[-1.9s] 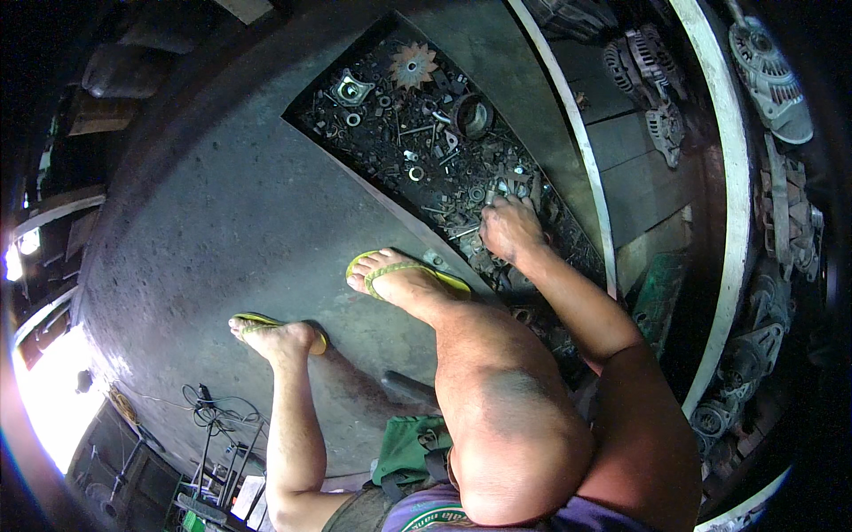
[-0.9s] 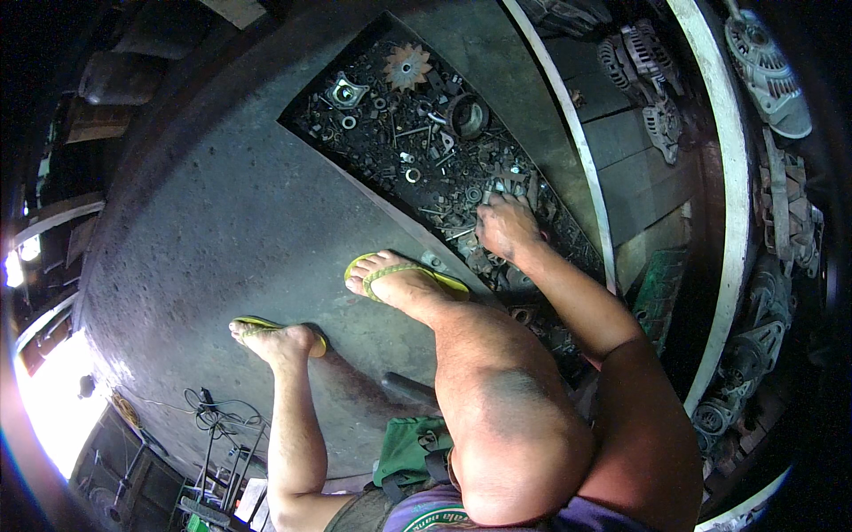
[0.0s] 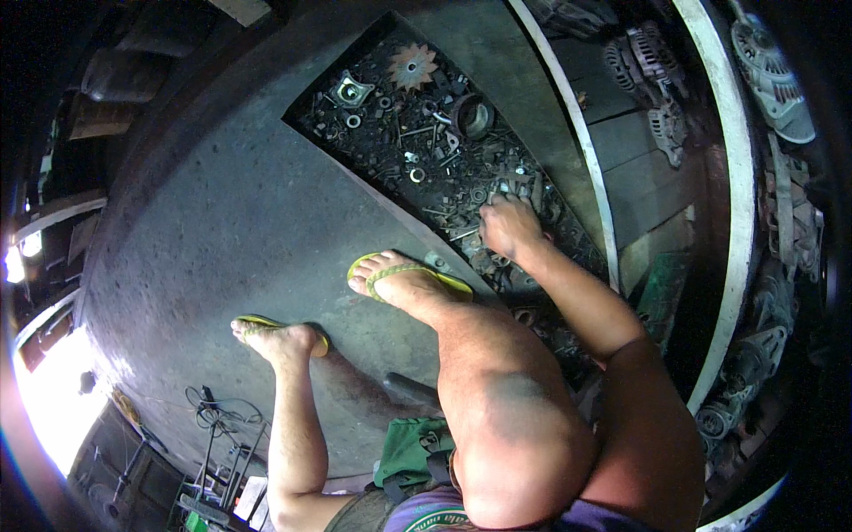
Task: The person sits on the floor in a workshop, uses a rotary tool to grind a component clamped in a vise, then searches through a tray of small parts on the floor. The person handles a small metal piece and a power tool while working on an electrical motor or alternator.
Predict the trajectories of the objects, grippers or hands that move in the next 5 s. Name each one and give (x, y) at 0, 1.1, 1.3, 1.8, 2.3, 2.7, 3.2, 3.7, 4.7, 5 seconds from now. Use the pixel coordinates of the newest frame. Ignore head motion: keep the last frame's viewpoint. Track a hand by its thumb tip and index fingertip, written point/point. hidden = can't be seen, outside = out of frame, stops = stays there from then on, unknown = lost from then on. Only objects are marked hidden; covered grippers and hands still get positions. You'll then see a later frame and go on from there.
right hand: (484, 224)/(485, 216) (421, 150)/(424, 148) (423, 158)/(426, 149) (445, 176)/(441, 168) (449, 174)/(445, 164) (449, 173)/(445, 161) (451, 177)/(449, 166) (450, 176)/(444, 167) (445, 200)/(440, 190) (446, 199)/(442, 187)

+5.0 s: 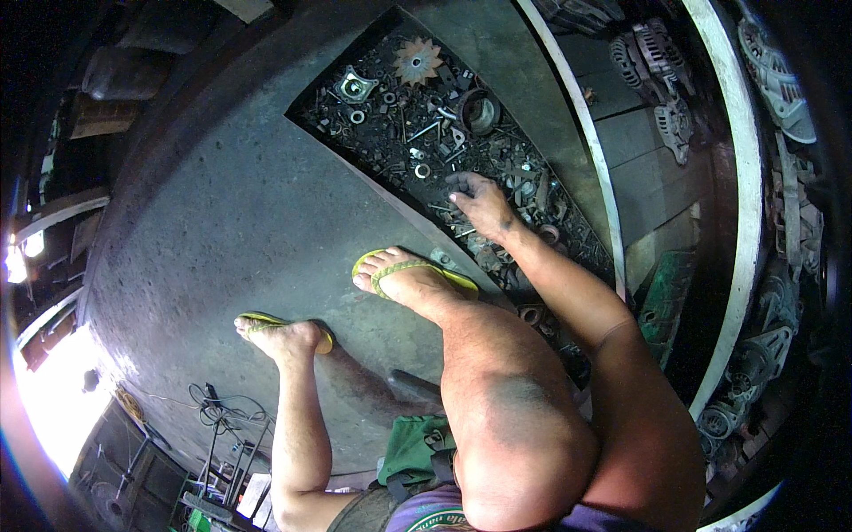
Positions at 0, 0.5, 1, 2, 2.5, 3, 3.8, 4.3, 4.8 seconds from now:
gray metal bracket: hidden hidden hidden hidden (503, 242) (510, 233) (387, 95) stops
left hand: (238, 316)/(257, 307) (239, 311)/(259, 306) (240, 313)/(257, 311) (237, 318)/(254, 315) (245, 317)/(254, 305) (243, 321)/(254, 313) (249, 314)/(253, 306) (241, 312)/(250, 311) (254, 306)/(248, 307)
right hand: (452, 195)/(448, 183) (452, 196)/(448, 185) (451, 198)/(447, 189) (459, 187)/(456, 176) (474, 173)/(468, 167) (512, 236)/(506, 209) (463, 194)/(460, 165) (494, 214)/(487, 194) (444, 175)/(442, 169)

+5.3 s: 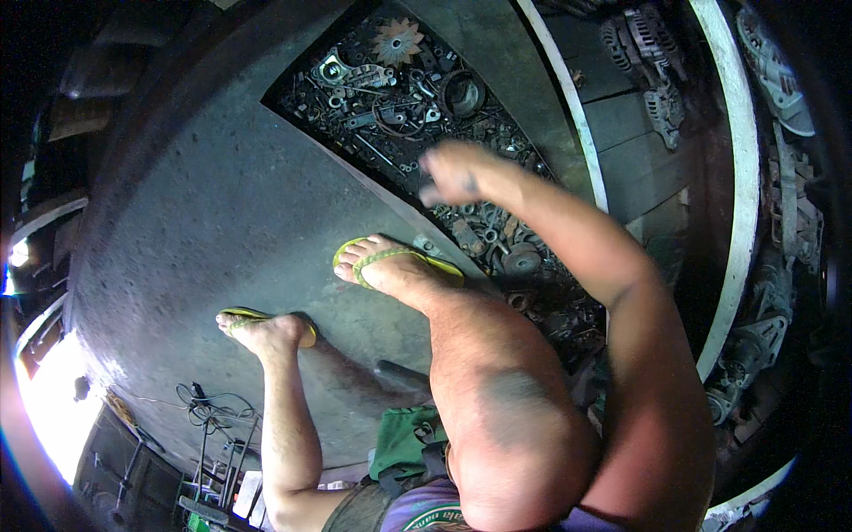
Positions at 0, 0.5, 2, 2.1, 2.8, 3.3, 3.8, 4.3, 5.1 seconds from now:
dark round pulley: hidden (412, 137) (305, 81) stops
left hand: (231, 302)/(230, 300) (231, 304)/(234, 308) (231, 311)/(233, 309) (232, 308)/(233, 309) (231, 309)/(237, 314) (231, 304)/(235, 309) (229, 307)/(232, 317) (249, 296)/(227, 314) (255, 302)/(227, 320)
right hand: (431, 195)/(435, 175) (410, 141)/(414, 123) (430, 150)/(433, 133) (435, 151)/(439, 133) (494, 243)/(499, 241) (501, 237)/(512, 221) (481, 183)/(512, 166) (463, 167)/(494, 156) (484, 223)/(500, 218)

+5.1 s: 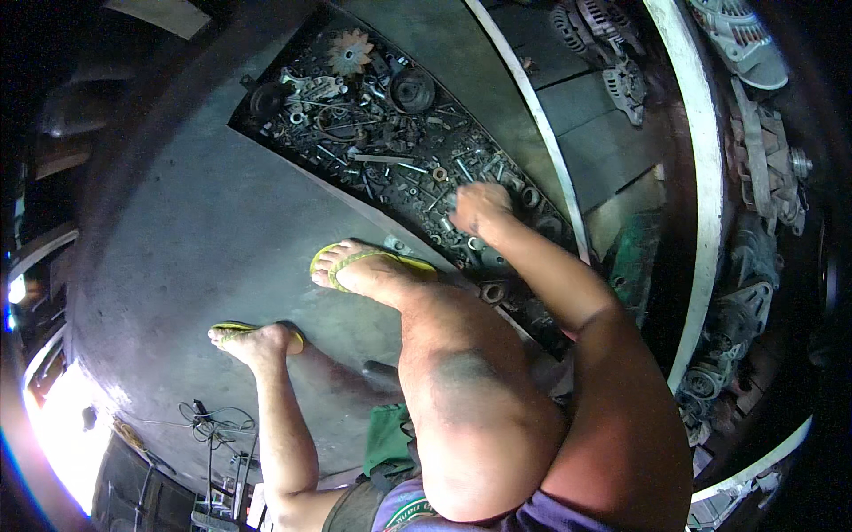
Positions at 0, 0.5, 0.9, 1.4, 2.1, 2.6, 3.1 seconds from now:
left hand: (242, 310)/(218, 330) (229, 315)/(218, 319) (244, 308)/(222, 322) (229, 311)/(224, 321) (260, 309)/(217, 326) (248, 306)/(228, 321) (243, 305)/(222, 323)
right hand: (452, 214)/(469, 207) (469, 248)/(494, 235) (466, 210)/(463, 180) (455, 221)/(455, 208) (456, 212)/(459, 203) (442, 215)/(440, 185) (477, 191)/(477, 162)

